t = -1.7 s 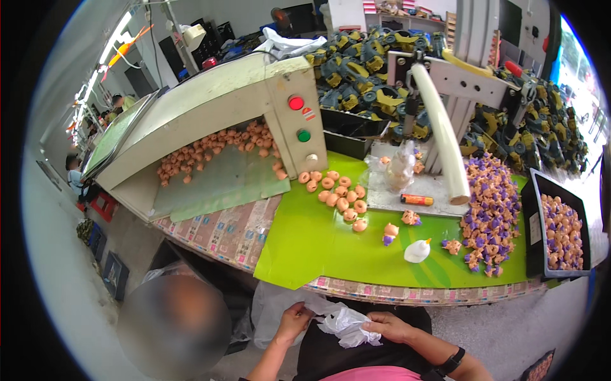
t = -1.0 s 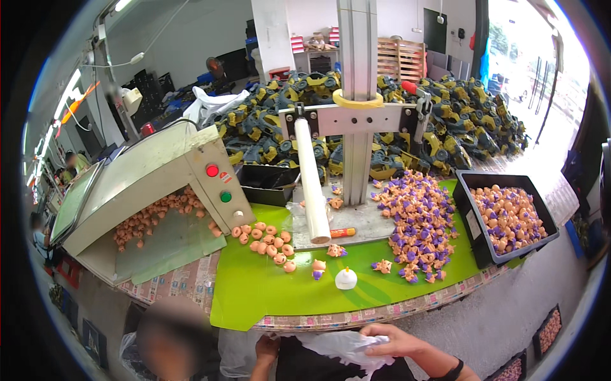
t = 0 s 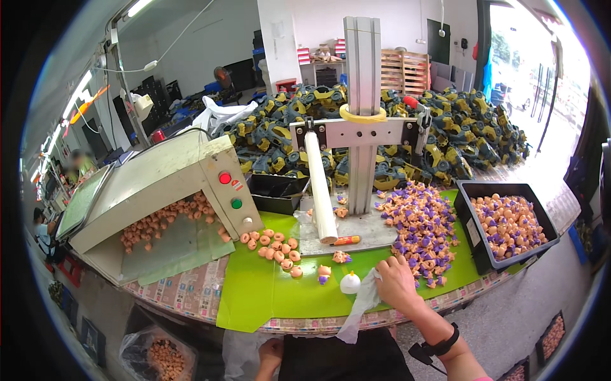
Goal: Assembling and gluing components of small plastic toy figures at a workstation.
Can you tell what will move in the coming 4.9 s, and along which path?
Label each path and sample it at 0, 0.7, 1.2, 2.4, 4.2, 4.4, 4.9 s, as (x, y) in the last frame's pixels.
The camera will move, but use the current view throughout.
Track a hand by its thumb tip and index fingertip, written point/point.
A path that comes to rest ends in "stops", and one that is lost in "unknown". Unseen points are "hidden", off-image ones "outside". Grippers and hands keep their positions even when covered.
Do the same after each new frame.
white tissue: (361, 305) (351, 342) (348, 357) (344, 364) (353, 357) (355, 352) (360, 351)
clear plastic bag: (243, 355) (260, 362) (262, 371) (264, 367) (269, 372) stops
peach and purple toy figure: hidden hidden hidden (325, 353) (344, 369) (341, 367) (350, 366)
left hand: (281, 342)/(279, 340) (322, 372)/(319, 369) (344, 358)/(338, 346) (328, 355)/(330, 340) (329, 366)/(348, 368) (332, 370)/(347, 371) (360, 373)/(353, 368)
right hand: (380, 279)/(382, 272) (365, 330)/(365, 323) (341, 346)/(338, 346) (339, 360)/(336, 355) (343, 349)/(336, 349) (354, 343)/(345, 338) (356, 337)/(344, 338)

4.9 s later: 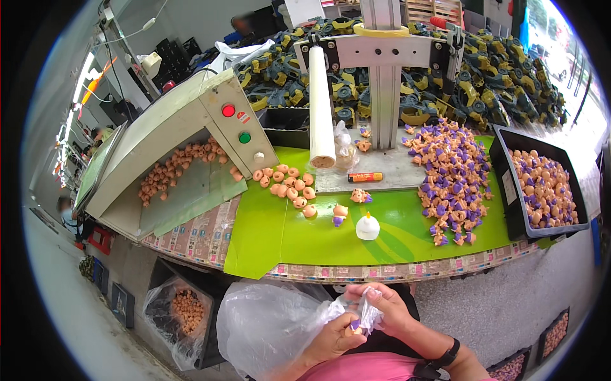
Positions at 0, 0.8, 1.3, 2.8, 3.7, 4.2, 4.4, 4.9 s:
white tissue: (370, 311) (376, 320) (349, 330) (379, 332) (368, 338) (358, 340) (358, 334) (295, 309)
clear plastic bag: (270, 327) (269, 328) (270, 328) (264, 328) (259, 327) (258, 328) (259, 326) (251, 334)
peach and purple toy figure: (355, 328) (346, 318) hidden (309, 314) (298, 312) (297, 313) (293, 311) (321, 321)
left hand: (367, 337)/(361, 329) (330, 311)/(352, 329) (342, 320)/(356, 312) (287, 306)/(318, 324) (278, 304)/(308, 321) (277, 306)/(307, 324) (274, 305)/(304, 320) (317, 328)/(326, 324)
right hand: (368, 293)/(355, 293) (375, 300)/(369, 291) (344, 321)/(330, 307) (386, 304)/(369, 310) (396, 288)/(397, 319) (369, 306)/(366, 319) (373, 283)/(374, 317) (296, 308)/(296, 306)

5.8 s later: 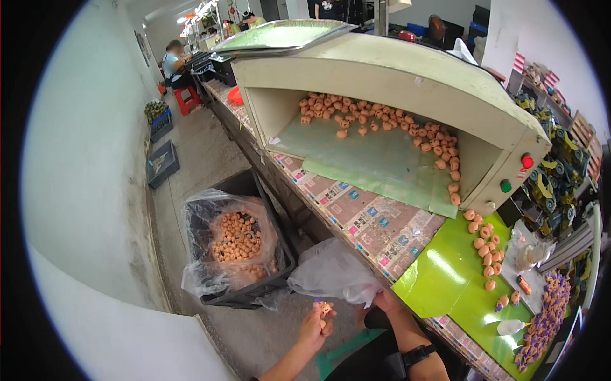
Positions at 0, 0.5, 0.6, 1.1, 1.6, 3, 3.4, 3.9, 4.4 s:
white tissue: (374, 297) (366, 314) (367, 314) (360, 323) (383, 351) outside outside (514, 337) outside
clear plastic bag: (332, 272) (340, 275) (340, 276) (345, 272) (345, 272) hidden hidden hidden hidden
peach and purple toy figure: (324, 309) (331, 303) (333, 303) (341, 306) hidden hidden hidden hidden hidden
peach and purple toy figure: (502, 303) (502, 303) (502, 303) (502, 303) (502, 303) (502, 303) (502, 303) (486, 294) (506, 330)
left hand: (315, 305)/(331, 306) (330, 303)/(336, 297) (332, 303)/(338, 298) (342, 307)/(345, 302) (376, 349)/(380, 342) (464, 362)/(465, 356) (484, 319)/(494, 307) (490, 297)/(490, 289) (483, 353)/(486, 348)
right hand: (379, 275)/(374, 265) (366, 297)/(374, 292) (364, 300)/(369, 295) (359, 318)/(362, 303) (388, 350)/(385, 336) unknown

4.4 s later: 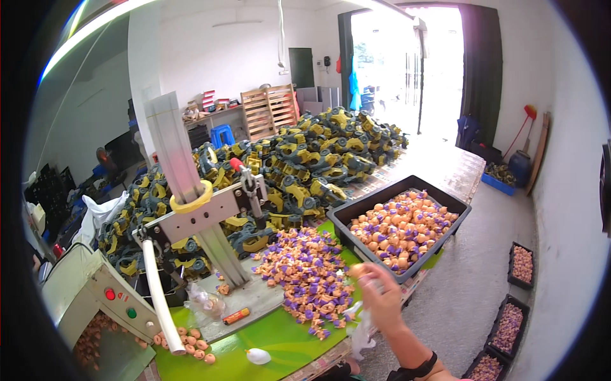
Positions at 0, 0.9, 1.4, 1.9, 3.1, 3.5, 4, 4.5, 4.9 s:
white tissue: (362, 329) (391, 343) (387, 299) (342, 343) (328, 350) (327, 354) (323, 360) (326, 367) (330, 374)
peach and purple toy figure: (267, 354) (364, 325) hidden hidden hidden hidden hidden hidden hidden
white press lever handle: (160, 297) (160, 297) (160, 297) (160, 297) (111, 177) (105, 184) (142, 197) stops
left hand: outside (357, 331)/(350, 319) (348, 357)/(352, 352) outside/(320, 373) (126, 220)/(122, 215) (140, 249)/(128, 236) (140, 179)/(141, 179) (200, 325)/(193, 318) (211, 309)/(201, 300)
right hand: (363, 280)/(363, 267) (364, 338)/(355, 321) (391, 284)/(388, 259) (352, 331)/(340, 304) (323, 338)/(315, 326) (322, 347)/(314, 334) (319, 353)/(312, 341) (324, 362)/(313, 349) (326, 371)/(316, 361)

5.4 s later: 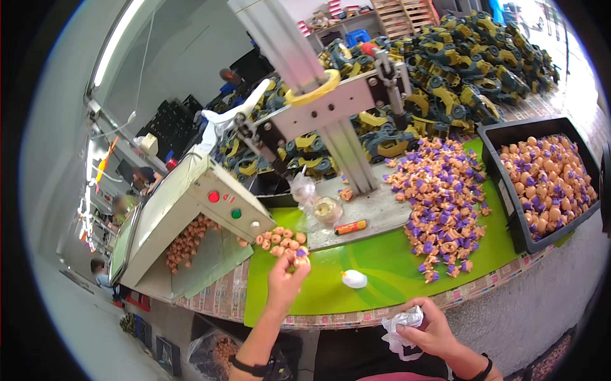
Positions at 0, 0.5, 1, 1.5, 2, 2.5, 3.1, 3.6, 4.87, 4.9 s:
white tissue: (403, 331) (366, 351) (368, 359) (387, 350) (386, 362) (387, 351) (365, 351) (396, 342) (400, 342) (402, 341)
peach and purple toy figure: (300, 256) (345, 355) (353, 359) (361, 363) (368, 367) (368, 363) (360, 367) (371, 365) (377, 368) (378, 367)
left hand: (308, 266)/(304, 259) (354, 359)/(361, 347) (365, 367)/(371, 356) (366, 365)/(373, 356) (376, 368)/(380, 366) (375, 366)/(378, 362) (374, 368)/(376, 360) (376, 369)/(384, 359) (373, 356)/(387, 370) (375, 358)/(389, 370)
right hand: (397, 329)/(402, 307) (361, 348)/(355, 331) (367, 360)/(357, 343) (384, 348)/(380, 331) (374, 358)/(372, 351) (384, 340)/(383, 334) (376, 362)/(364, 353) (395, 338)/(394, 328) (399, 340)/(398, 332) (403, 334)/(402, 326)

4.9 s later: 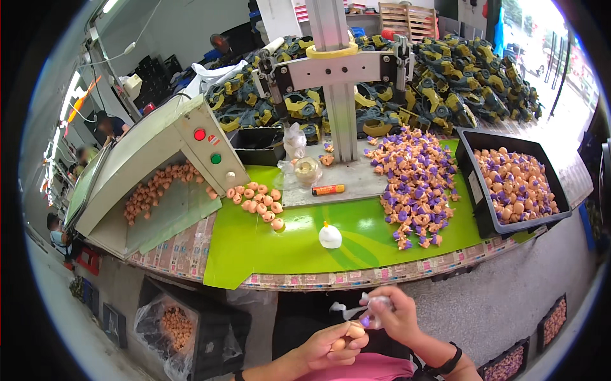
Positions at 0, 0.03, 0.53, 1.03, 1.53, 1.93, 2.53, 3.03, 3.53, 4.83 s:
white tissue: (374, 308) (375, 306) (390, 313) (393, 315) (396, 327) (410, 352) (411, 317) (428, 299) (521, 201) (194, 349)
peach and purple toy figure: (357, 329) (358, 328) (365, 320) (363, 323) (357, 319) (356, 323) (366, 309) (428, 288) hidden hidden
peach toy head: (338, 345) (338, 345) (338, 339) (339, 333) (335, 333) (332, 333) hidden hidden (344, 318) hidden
left hand: (348, 321)/(363, 336) (350, 322)/(365, 336) (365, 328)/(368, 315) (369, 334)/(366, 319) (363, 333)/(359, 314) (361, 336)/(361, 319) (365, 317)/(370, 307) (370, 305)/(392, 310) (338, 302)/(360, 299) (267, 338)/(277, 331)
right hand: (374, 305)/(372, 297) (377, 298)/(375, 291) (380, 315)/(379, 303) (385, 307)/(381, 306) (427, 307)/(393, 304) (447, 312)/(427, 327) (442, 287)/(417, 301) (428, 297)/(429, 288) (529, 196)/(540, 180) (182, 346)/(177, 338)

